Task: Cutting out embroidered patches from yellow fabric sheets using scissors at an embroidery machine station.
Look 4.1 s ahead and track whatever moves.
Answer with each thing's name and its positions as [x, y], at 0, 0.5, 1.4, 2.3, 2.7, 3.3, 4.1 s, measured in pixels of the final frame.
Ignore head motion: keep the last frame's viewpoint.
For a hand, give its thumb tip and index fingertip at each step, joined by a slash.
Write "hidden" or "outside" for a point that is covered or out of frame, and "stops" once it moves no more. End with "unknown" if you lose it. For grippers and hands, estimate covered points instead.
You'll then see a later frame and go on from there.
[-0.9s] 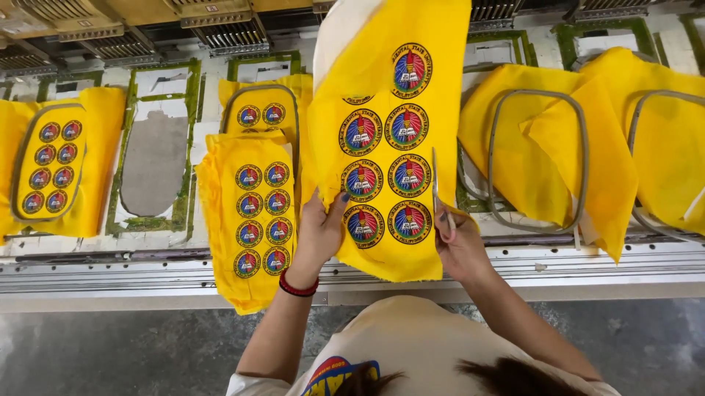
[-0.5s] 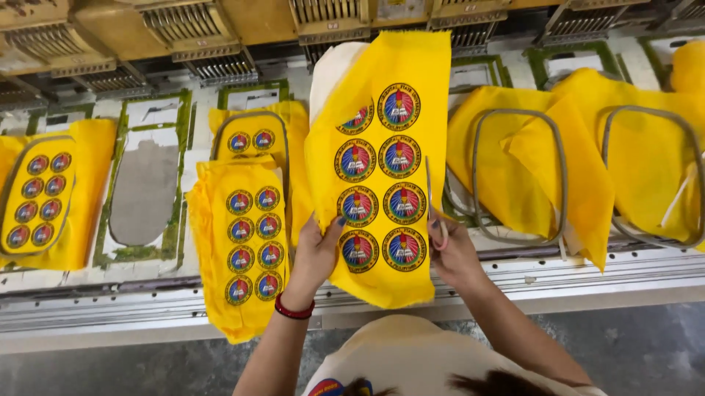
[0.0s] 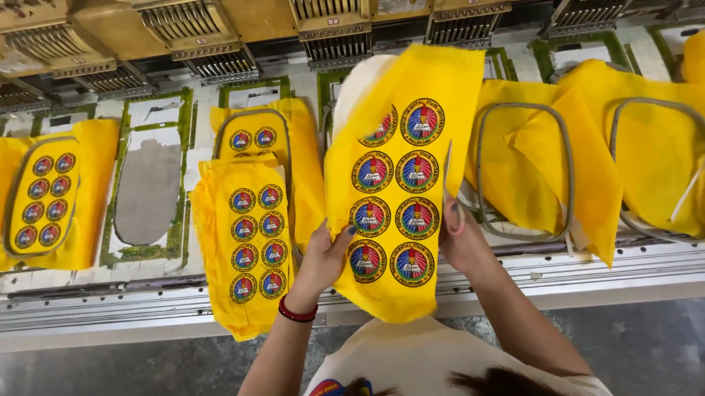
pink-handled scissors: [449, 192] [457, 184] [448, 182] [477, 159] [483, 157] [494, 148] [542, 142]
yellow fabric sheet with embroidered patches: [397, 192] [402, 200] [395, 200] [414, 205] [419, 204] [421, 211] [331, 211]
left hand: [354, 225]/[364, 204] [363, 225]/[378, 216] [358, 224]/[370, 214] [378, 224]/[390, 210] [382, 220]/[393, 207] [383, 228]/[395, 217] [296, 241]/[305, 220]
right hand: [436, 195]/[423, 217] [436, 181]/[435, 204] [419, 178]/[434, 206] [458, 157]/[453, 179] [462, 147]/[459, 174] [478, 146]/[470, 171] [542, 151]/[515, 159]

